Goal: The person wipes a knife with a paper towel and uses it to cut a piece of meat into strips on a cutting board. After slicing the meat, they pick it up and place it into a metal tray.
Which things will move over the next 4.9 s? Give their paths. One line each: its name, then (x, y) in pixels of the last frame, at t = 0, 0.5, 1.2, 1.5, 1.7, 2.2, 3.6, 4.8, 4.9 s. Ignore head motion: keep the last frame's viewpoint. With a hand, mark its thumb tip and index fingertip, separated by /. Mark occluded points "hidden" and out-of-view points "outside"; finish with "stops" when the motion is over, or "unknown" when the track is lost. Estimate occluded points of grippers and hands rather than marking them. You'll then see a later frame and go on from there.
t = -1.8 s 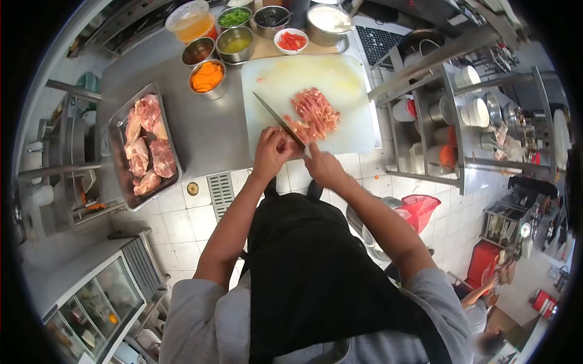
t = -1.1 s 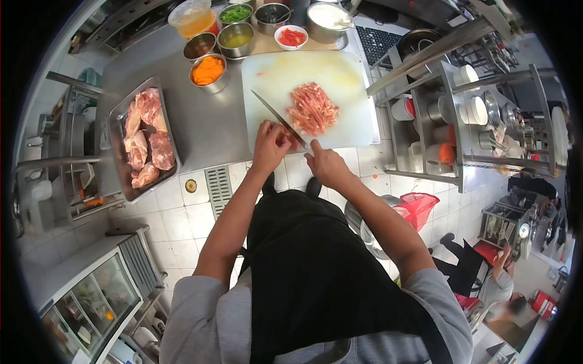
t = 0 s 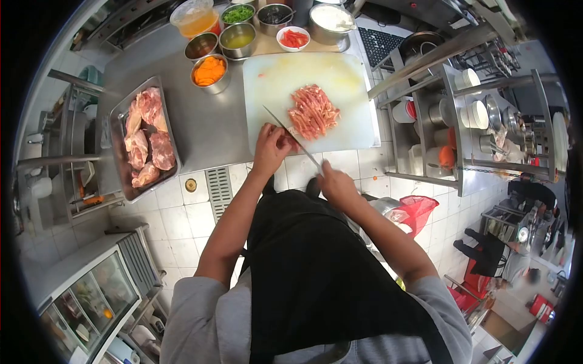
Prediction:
chef's knife with white handle: (302, 147) (292, 136) (295, 137) (305, 152) (310, 159) (287, 130) (305, 154) (305, 156) (311, 163)
right hand: (318, 175)/(325, 163) (310, 160)/(316, 149) (316, 165)/(324, 156) (325, 180)/(333, 171) (328, 187)/(336, 178) (307, 157)/(314, 146) (325, 183)/(332, 175) (323, 186)/(332, 177) (329, 193)/(338, 183)

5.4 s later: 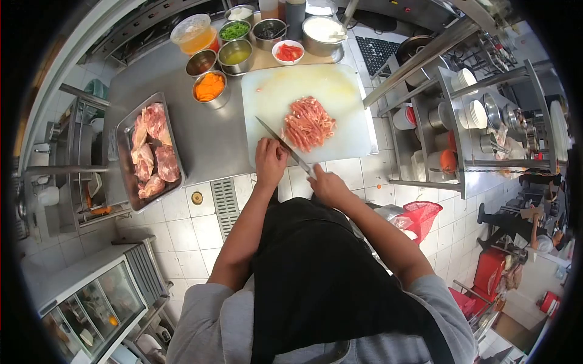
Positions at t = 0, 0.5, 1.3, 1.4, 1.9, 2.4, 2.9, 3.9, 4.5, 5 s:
chef's knife with white handle: (291, 152) (340, 130) (306, 143) (291, 140) (159, 147) (200, 126) (338, 132) (343, 156) (344, 151) (337, 154)
pile of raw meat strips: (308, 125) (310, 123) (287, 114) (267, 112) (131, 130) (150, 126) stops
left hand: (282, 147)/(278, 146) (287, 136)/(283, 134) (299, 113)/(278, 98) (278, 110)/(256, 98) (133, 124)/(123, 122) (149, 131)/(146, 119) (275, 133)/(272, 114) (286, 146)/(293, 137) (301, 163)/(305, 155) (274, 117)/(277, 101)
right hand: (310, 178)/(317, 168) (349, 155)/(357, 150) (313, 166)/(321, 161) (300, 166)/(308, 159) (168, 157)/(176, 149) (215, 140)/(220, 143) (349, 163)/(357, 159) (351, 179)/(350, 184) (349, 173)/(347, 177) (338, 176)/(335, 181)

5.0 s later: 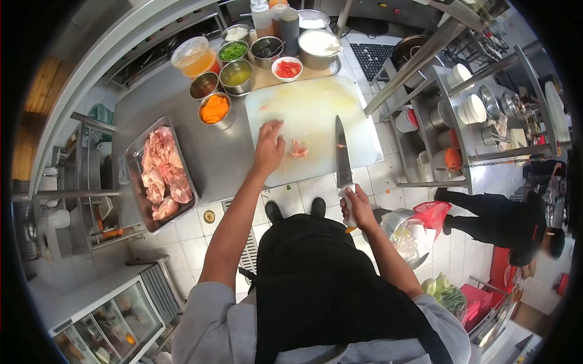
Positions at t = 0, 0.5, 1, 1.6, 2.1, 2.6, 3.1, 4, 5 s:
chef's knife with white handle: (343, 165) (298, 170) (210, 179) (208, 157) (247, 166) (239, 163) (245, 163) (361, 168) (354, 163)
raw meat piece with pale skin: (148, 157) (148, 157) (148, 157) (148, 157) (148, 157) (161, 164) (157, 161) (315, 161) (306, 141)
left hand: (280, 134)/(282, 119) (295, 142)/(290, 122) (187, 150)/(169, 131) (195, 167)/(184, 160) (219, 172)/(210, 166) (171, 152)/(163, 154) (167, 151)/(156, 150) (304, 156)/(300, 148) (298, 165)/(294, 151)
right hand: (346, 187)/(344, 191) (295, 189)/(294, 196) (214, 192)/(220, 196) (220, 178)/(225, 181) (253, 174)/(254, 173) (252, 180)/(257, 182) (264, 185)/(269, 188) (372, 193)/(377, 193) (361, 183)/(362, 191)

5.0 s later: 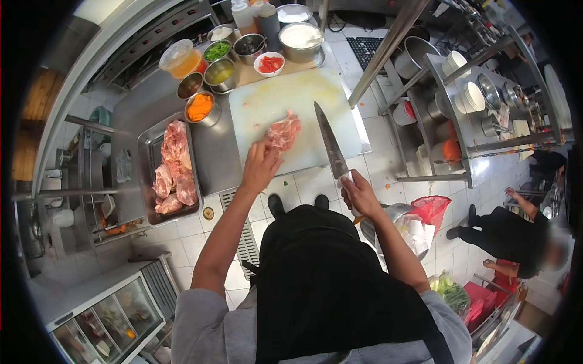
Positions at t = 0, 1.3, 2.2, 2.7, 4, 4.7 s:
chef's knife with white handle: (335, 155) (314, 166) (306, 151) (297, 145) (293, 145) (289, 140)
raw meat piece with pale skin: (282, 134) (273, 137) (267, 135) (264, 133) (263, 139) (262, 139)
left hand: (279, 158)/(274, 144) (287, 150)/(289, 138) (290, 150)/(288, 137) (289, 150)/(287, 138) (286, 149)/(283, 136) (286, 149)/(282, 136)
right hand: (343, 175)/(345, 183) (333, 197)/(338, 189) (322, 176)/(330, 170) (312, 171)/(317, 161) (307, 166)/(314, 158) (303, 162)/(309, 152)

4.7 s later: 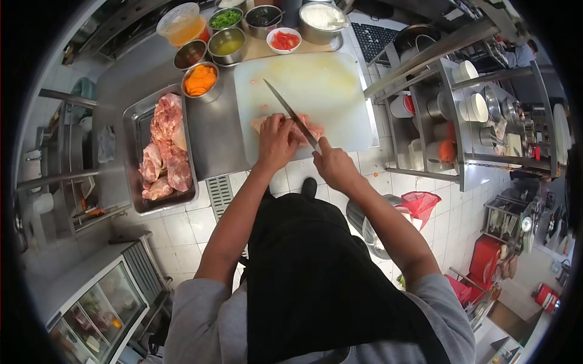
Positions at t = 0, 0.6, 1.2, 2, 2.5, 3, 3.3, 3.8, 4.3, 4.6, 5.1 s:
chef's knife with white handle: (302, 126) (294, 122) (311, 149) (298, 130) (293, 122) (304, 142) (295, 130) (290, 128) (289, 124) (291, 126) (305, 150)
left hand: (297, 136)/(295, 122) (293, 135)/(292, 121) (290, 133)/(290, 122) (290, 135)/(287, 122) (287, 136)/(286, 122) (287, 132)/(286, 123) (287, 135)/(287, 125) (283, 133)/(283, 124) (284, 133)/(283, 123) (282, 133)/(279, 124) (278, 131)/(276, 122)
right hand: (316, 153)/(322, 142) (308, 150)/(315, 139) (323, 179)/(331, 170) (310, 157)/(318, 147) (306, 148)/(313, 140) (318, 172)/(326, 163) (307, 158)/(316, 150) (305, 155)/(313, 148) (303, 152)/(310, 144) (307, 153)/(315, 142) (320, 180)/(328, 170)

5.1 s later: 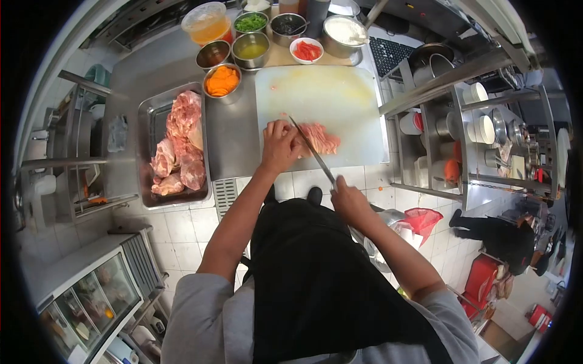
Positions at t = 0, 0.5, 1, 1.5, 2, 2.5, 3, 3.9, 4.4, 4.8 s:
chef's knife with white handle: (320, 160) (305, 138) (300, 131) (304, 140) (300, 132) (315, 163) (301, 134) (305, 152) (295, 138) (307, 160)
left hand: (296, 139)/(294, 130) (297, 142)/(295, 132) (295, 141)/(293, 131) (290, 140)/(290, 127) (291, 137)/(293, 126) (290, 137)/(289, 126) (286, 136)/(284, 125) (287, 136)/(286, 125) (282, 139)/(282, 126) (279, 137)/(280, 126)
right hand: (332, 190)/(340, 181) (317, 166)/(325, 158) (312, 156)/(320, 148) (315, 167)/(323, 161) (313, 156)/(321, 151) (326, 191)/(335, 182) (313, 160)/(321, 152) (318, 182)/(326, 172) (308, 164)/(316, 157) (320, 189)/(328, 180)

